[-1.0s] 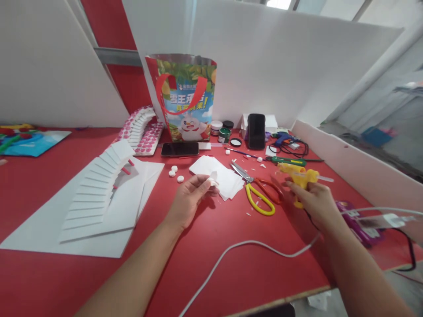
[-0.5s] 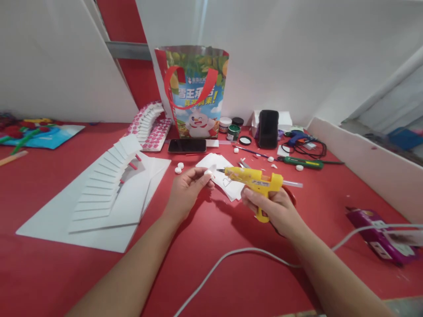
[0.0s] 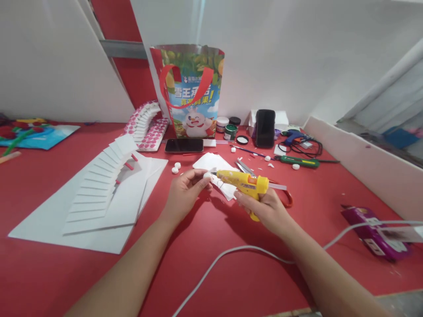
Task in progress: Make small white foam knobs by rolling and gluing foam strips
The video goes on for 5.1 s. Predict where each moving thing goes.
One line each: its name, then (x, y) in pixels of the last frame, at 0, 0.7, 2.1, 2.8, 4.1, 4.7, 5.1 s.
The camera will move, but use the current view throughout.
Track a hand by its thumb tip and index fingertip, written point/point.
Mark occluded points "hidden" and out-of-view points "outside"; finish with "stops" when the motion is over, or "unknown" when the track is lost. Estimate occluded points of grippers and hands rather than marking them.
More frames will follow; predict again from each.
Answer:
yellow hot glue gun: (249, 186) (248, 187) (252, 184) (249, 188) (309, 178) (311, 182) (311, 182)
rolled white foam strip: (209, 175) (209, 174) (211, 176) (210, 177) (216, 181) (219, 182) (219, 183)
left hand: (212, 177)/(209, 174) (210, 176)/(209, 174) (214, 179)/(210, 177) (210, 178)/(210, 176) (216, 182)/(215, 180) (219, 184)/(217, 181) (220, 185)/(220, 181)
right hand: (235, 192)/(236, 199) (233, 193)/(227, 190) (239, 189)/(244, 201) (234, 194)/(231, 199) (292, 180)/(302, 193) (290, 189)/(281, 189) (231, 188)/(219, 180)

